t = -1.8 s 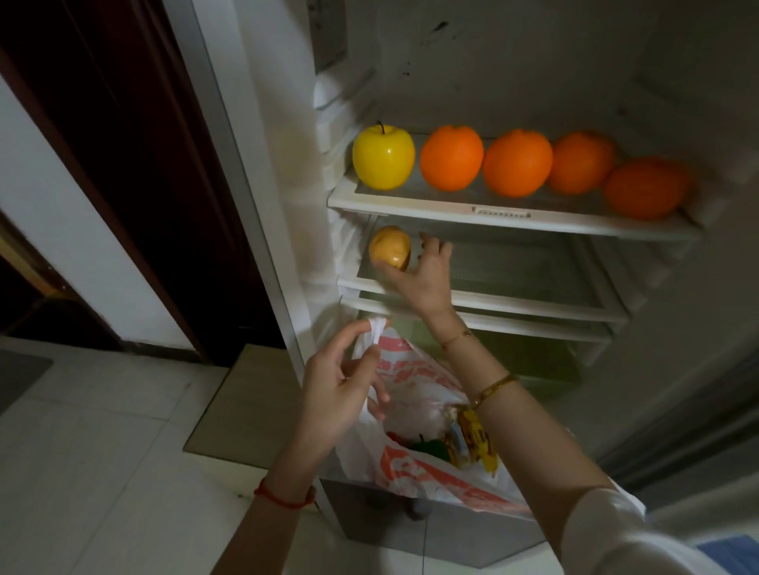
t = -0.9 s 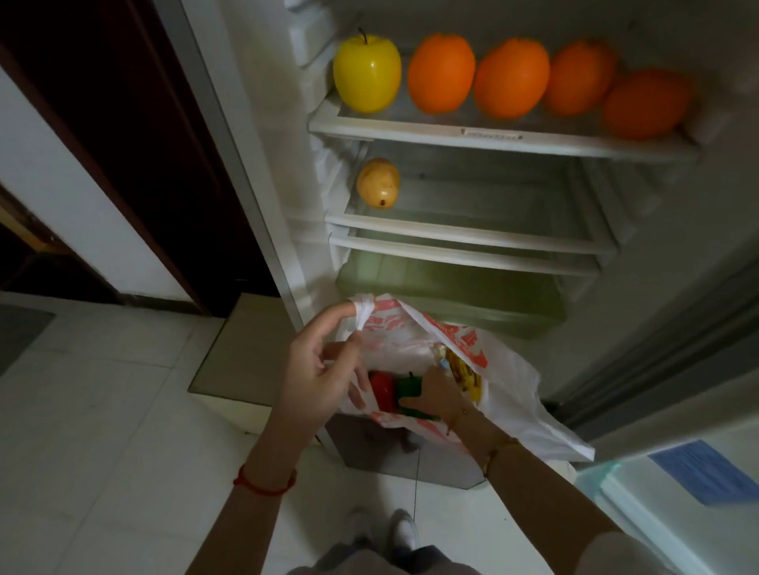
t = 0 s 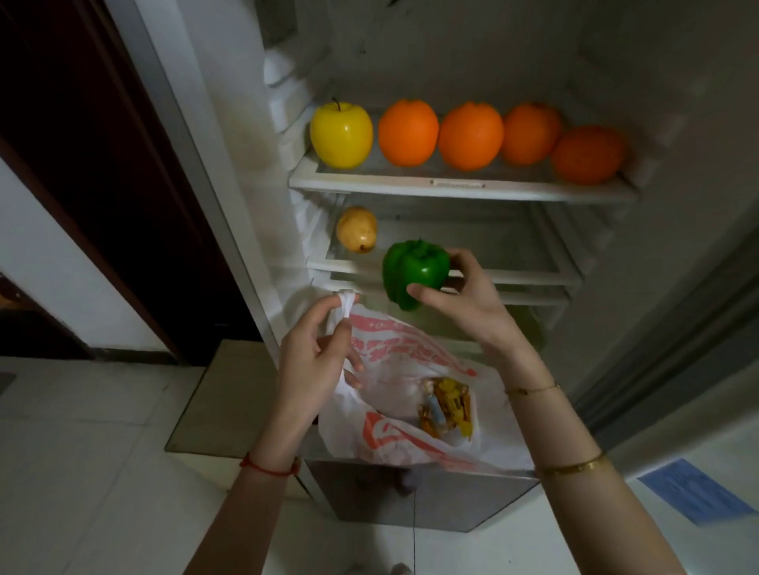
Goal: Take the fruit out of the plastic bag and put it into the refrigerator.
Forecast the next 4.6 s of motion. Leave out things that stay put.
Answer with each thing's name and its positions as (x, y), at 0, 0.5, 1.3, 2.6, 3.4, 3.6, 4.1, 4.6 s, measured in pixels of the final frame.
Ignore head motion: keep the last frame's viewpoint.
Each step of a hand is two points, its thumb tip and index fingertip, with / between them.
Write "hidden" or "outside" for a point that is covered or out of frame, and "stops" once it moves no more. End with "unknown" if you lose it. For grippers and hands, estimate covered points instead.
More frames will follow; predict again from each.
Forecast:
green bell pepper: (415, 272) (407, 221) stops
red bell pepper: (372, 425) (372, 425) (372, 425) (381, 398) (474, 227) (469, 227) stops
left hand: (344, 322)/(347, 293) (349, 312)/(357, 283) (340, 345)/(342, 316) (356, 356)/(361, 326) (386, 316)/(402, 285) (384, 317)/(400, 286) (392, 335)/(407, 306) (392, 371)/(401, 344)
right hand: (410, 290)/(430, 257) (393, 233)/(425, 210) (398, 345)/(389, 349) (360, 412)/(379, 381) (450, 243)/(492, 214) (452, 245)/(495, 215) (442, 359)/(442, 389) (435, 396)/(444, 368)

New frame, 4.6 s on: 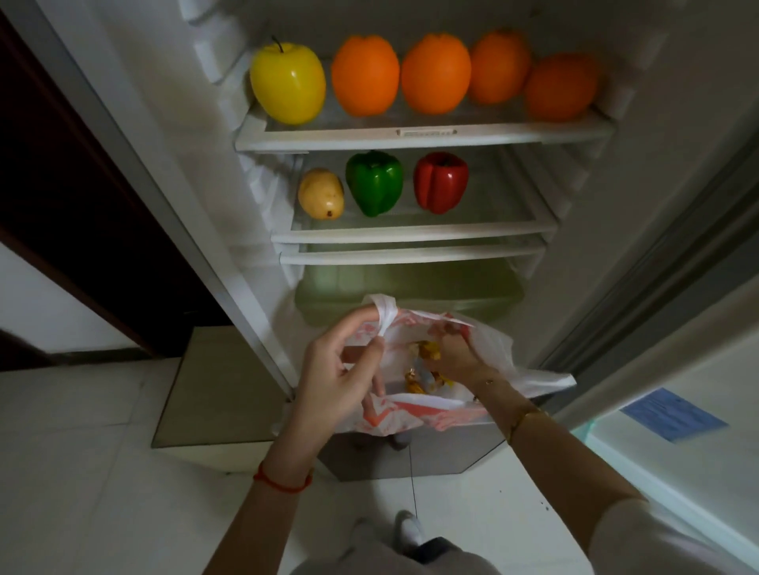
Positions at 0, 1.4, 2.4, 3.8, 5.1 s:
white plastic bag with red print: (415, 370) (411, 373) (383, 378) (392, 389) (489, 431)
handful of yellow and orange wrapped candies: (421, 368) (381, 386) (383, 409) (398, 391) (637, 472)
left hand: (377, 340)/(384, 311) (362, 338)/(373, 310) (351, 373)/(365, 345) (355, 372)/(370, 353) (435, 398)/(450, 375)
right hand: (422, 357)/(428, 328) (382, 402)/(397, 396) (395, 427)/(404, 406) (402, 400)/(405, 388) (622, 470)/(619, 469)

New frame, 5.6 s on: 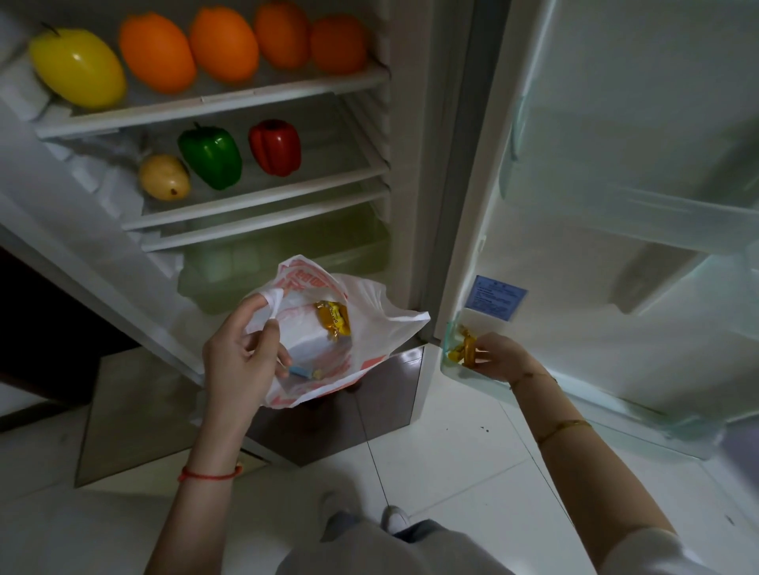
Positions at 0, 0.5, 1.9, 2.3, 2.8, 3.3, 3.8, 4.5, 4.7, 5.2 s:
white plastic bag with red print: (326, 330) (330, 328) (253, 316) (255, 317) (259, 311) (269, 322) (319, 340) (324, 343) (319, 345) (316, 344)
handful of blue and gold wrapped candies: (304, 372) (304, 372) hidden (335, 326) (311, 314) (324, 310) (469, 334) (482, 344) (469, 342) (474, 342)
left hand: (270, 323)/(273, 297) (264, 321)/(264, 294) (217, 300)/(221, 275) (229, 287)/(226, 257) (233, 274)/(233, 243) (252, 278)/(255, 257) (272, 290)/(277, 266) (261, 300)/(267, 267) (260, 303)/(268, 270) (254, 302)/(261, 270)
right hand: (482, 356)/(471, 348) (483, 336)/(472, 340) (286, 354)/(293, 354) (311, 301)/(325, 306) (309, 317)/(303, 312) (309, 318)/(321, 316) (461, 338)/(475, 348) (479, 344)/(491, 369) (465, 341)/(476, 366) (440, 309)/(436, 316)

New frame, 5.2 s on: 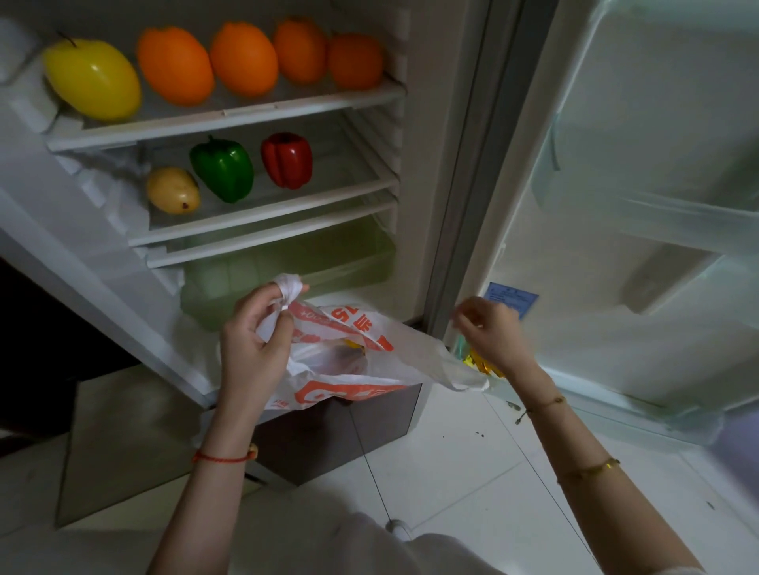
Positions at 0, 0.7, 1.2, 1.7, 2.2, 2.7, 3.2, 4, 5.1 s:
white plastic bag with red print: (350, 356) (318, 332) (319, 323) (322, 316) (347, 323) (332, 297) (358, 306) (374, 311) (342, 351)
gold and yellow wrapped candies: (353, 346) (353, 346) (341, 322) (326, 317) (329, 298) (337, 279) (425, 307) (483, 350) hidden
left hand: (286, 316)/(291, 283) (268, 308)/(277, 286) (267, 290)/(275, 276) (259, 282)/(261, 260) (270, 279)/(266, 254) (270, 283)/(261, 260) (309, 292)/(314, 266) (327, 298)/(335, 268) (258, 328)/(262, 315)
right hand: (461, 316)/(456, 323) (353, 316)/(343, 284) (341, 318)/(349, 318) (333, 334)/(330, 316) (338, 317)/(334, 296) (344, 299)/(340, 269) (422, 329)/(423, 298) (477, 365)/(487, 352) (399, 304)/(399, 308)

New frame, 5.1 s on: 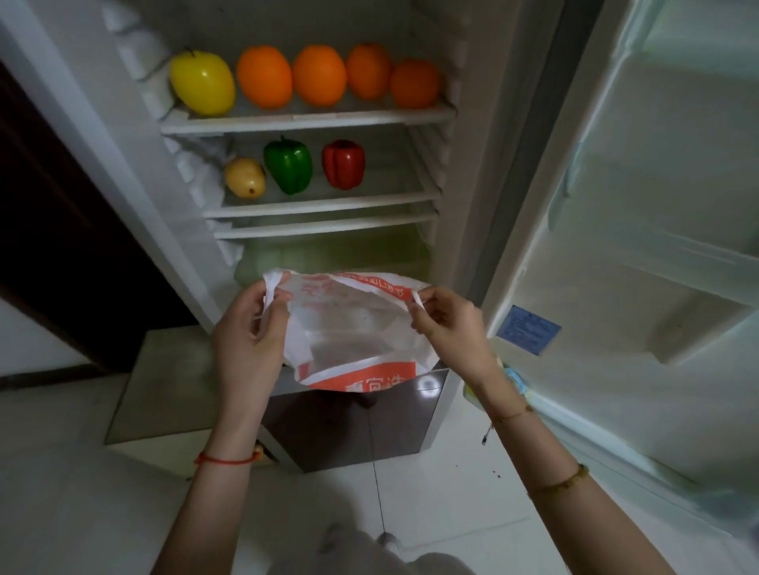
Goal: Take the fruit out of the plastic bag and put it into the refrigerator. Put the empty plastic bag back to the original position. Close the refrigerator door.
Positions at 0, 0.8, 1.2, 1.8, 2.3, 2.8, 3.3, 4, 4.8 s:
white plastic bag with red print: (350, 332) (252, 442) (180, 459) (134, 375) (160, 354) (169, 358) stops
left hand: (282, 294)/(287, 285) (85, 428)/(92, 427) outside outside (65, 349)/(67, 350) (52, 342)/(49, 335) (5, 345)/outside outside outside
right hand: (411, 303)/(411, 308) (238, 358)/(243, 362) (109, 355)/(116, 365) (80, 296)/(89, 301) (113, 304)/(113, 284) (109, 293)/(118, 273) (85, 306)/(105, 279) (99, 430)/(135, 391) outside

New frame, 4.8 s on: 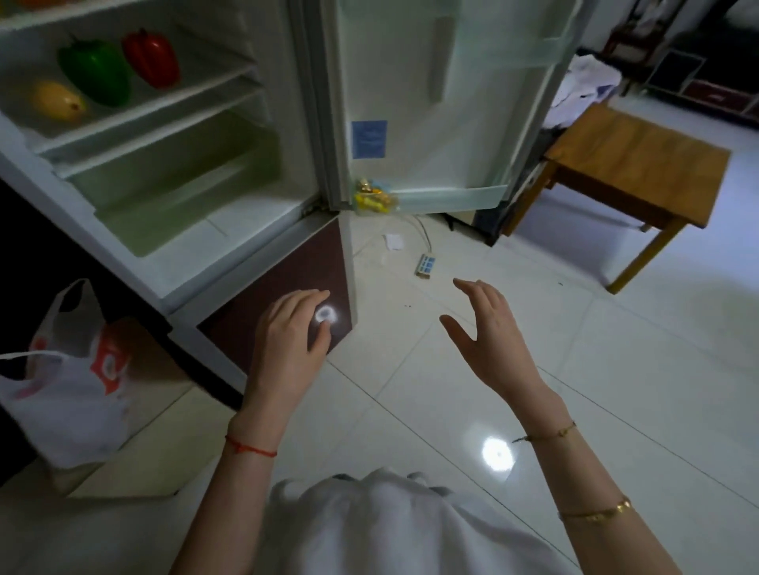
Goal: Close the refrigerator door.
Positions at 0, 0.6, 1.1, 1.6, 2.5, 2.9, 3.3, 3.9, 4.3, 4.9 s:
dark red refrigerator door: (445, 101) (445, 101) (445, 101) (445, 101) (486, 28) (496, 55) (468, 94) (323, 91) (229, 44) (151, 28)
left hand: (323, 324)/(325, 295) (457, 236)/(460, 210) (530, 119)/(536, 84) (554, 73)/(551, 33) (575, 106)/(566, 55) (572, 150)/(561, 93) (572, 217)/(562, 156) (451, 281)/(405, 244) (303, 285)/(225, 261) (136, 260)/(26, 223)
right hand: (445, 318)/(457, 283) (556, 246)/(570, 218) (589, 145)/(600, 123) (590, 75)/(595, 56) (608, 69)/(598, 61) (614, 114)/(613, 107) (588, 170)/(601, 113) (459, 215)/(440, 162) (302, 234)/(268, 182) (131, 212)/(81, 154)

